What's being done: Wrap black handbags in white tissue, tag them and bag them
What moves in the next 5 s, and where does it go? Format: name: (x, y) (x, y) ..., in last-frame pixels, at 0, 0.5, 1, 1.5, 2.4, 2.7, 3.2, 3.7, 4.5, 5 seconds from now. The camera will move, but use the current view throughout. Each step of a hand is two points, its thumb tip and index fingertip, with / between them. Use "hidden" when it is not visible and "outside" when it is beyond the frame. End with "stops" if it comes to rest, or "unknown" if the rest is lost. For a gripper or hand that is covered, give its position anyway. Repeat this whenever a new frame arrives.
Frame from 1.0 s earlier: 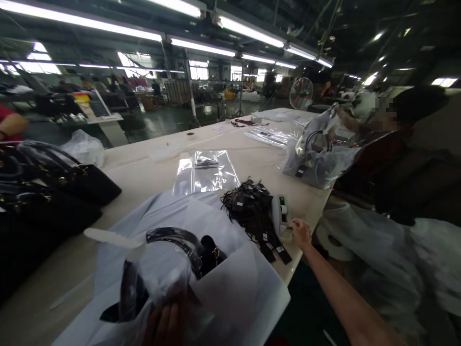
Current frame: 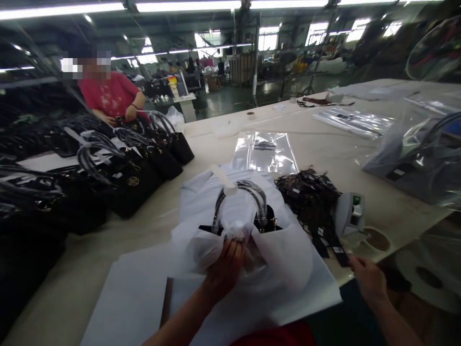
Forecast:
black handbag with wrapped handles: (240, 240) (240, 243) (234, 241) (235, 243) (240, 237) (241, 239) (238, 245) (238, 245) (241, 250) (243, 244)
white tissue sheet: (249, 250) (246, 252) (240, 248) (243, 250) (245, 249) (245, 249) (243, 252) (243, 252) (242, 262) (236, 270)
black hang tag with string: hidden hidden hidden hidden (326, 246) (325, 245) (349, 239) (304, 326) (247, 318) (242, 274)
piece of clear tape: (346, 254) (244, 249) (241, 236) hidden hidden hidden hidden hidden hidden hidden
left hand: (239, 259)/(246, 245) (237, 265)/(245, 249) (235, 262)/(244, 246) (235, 263)/(246, 253) (236, 265)/(249, 254) (237, 263)/(251, 253) (257, 279)/(269, 269) (322, 278)/(317, 281) (217, 261)/(220, 265) (206, 247)/(212, 242)
right hand: (350, 252)/(354, 261) (241, 250)/(244, 257) (241, 233)/(245, 247) (300, 259)/(299, 265) (327, 228)/(328, 227) (326, 226)/(326, 229) (350, 219)/(344, 217) (318, 263)/(311, 256) (243, 260)/(244, 265) (224, 230)/(226, 231)

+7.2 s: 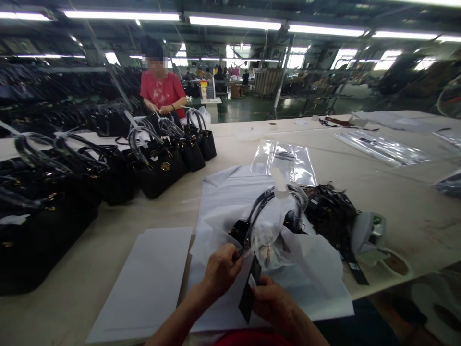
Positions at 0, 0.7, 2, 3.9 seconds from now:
black handbag with wrapped handles: (267, 245) (263, 236) (263, 236) (265, 231)
black hang tag with string: (250, 288) (255, 246) (252, 233) (247, 235)
left hand: (239, 258)/(234, 264) (241, 246)/(234, 249) (241, 273)/(246, 259) (231, 240)/(237, 230)

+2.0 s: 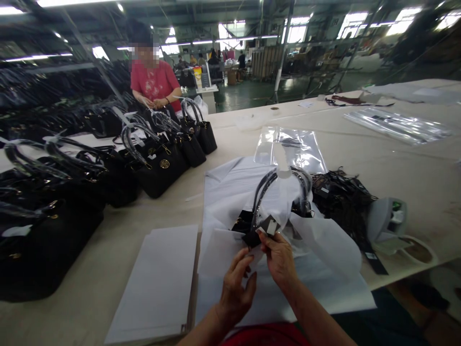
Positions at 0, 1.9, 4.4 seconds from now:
black handbag with wrapped handles: (272, 231) (275, 229) (314, 223)
white tissue sheet: (281, 245) (281, 245) (348, 233)
left hand: (251, 274)/(255, 260) (238, 240)/(244, 230) (347, 167)/(329, 165)
right hand: (259, 233)/(260, 232) (245, 250)/(247, 251) (316, 247)/(313, 233)

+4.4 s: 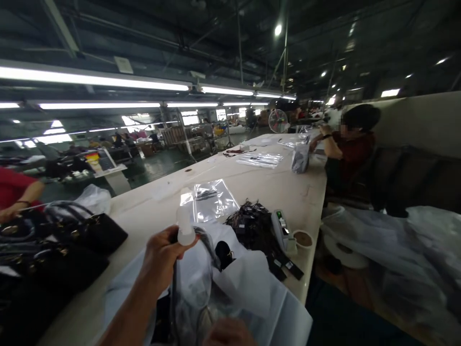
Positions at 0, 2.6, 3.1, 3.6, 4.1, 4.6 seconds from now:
black handbag with gold emblem: (61, 269) (61, 269) outside (154, 320) (188, 286) (188, 284)
left hand: (197, 238)/(189, 240) outside outside (118, 268)/(107, 265) (169, 242)/(161, 239) (161, 247)/(139, 232)

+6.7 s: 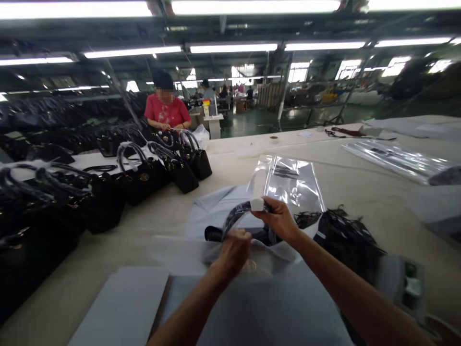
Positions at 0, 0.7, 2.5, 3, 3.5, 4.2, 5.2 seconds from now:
black handbag with gold emblem: (243, 252) (260, 308) hidden hidden (259, 302) (262, 314) hidden
white tissue sheet: (241, 261) (264, 319) (237, 239) (229, 250) (250, 293) (256, 311) hidden
left hand: (246, 243)/(247, 245) (257, 275)/(255, 278) unknown
right hand: (252, 212)/(261, 215) (268, 266)/(280, 268) (252, 218)/(250, 207) (248, 214)/(248, 218) (257, 286)/(254, 289) (259, 304)/(258, 294) outside/(454, 330)

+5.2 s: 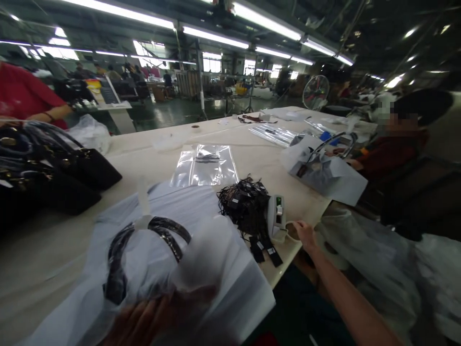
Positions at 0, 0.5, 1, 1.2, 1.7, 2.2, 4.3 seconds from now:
black handbag with gold emblem: hidden hidden (156, 300) (168, 297) (160, 295) (157, 297) (156, 248)
white tissue sheet: hidden hidden (161, 292) (170, 285) (156, 285) (147, 289) (167, 242)
piece of clear tape: hidden hidden (281, 246) (280, 258) (156, 311) (152, 301) hidden

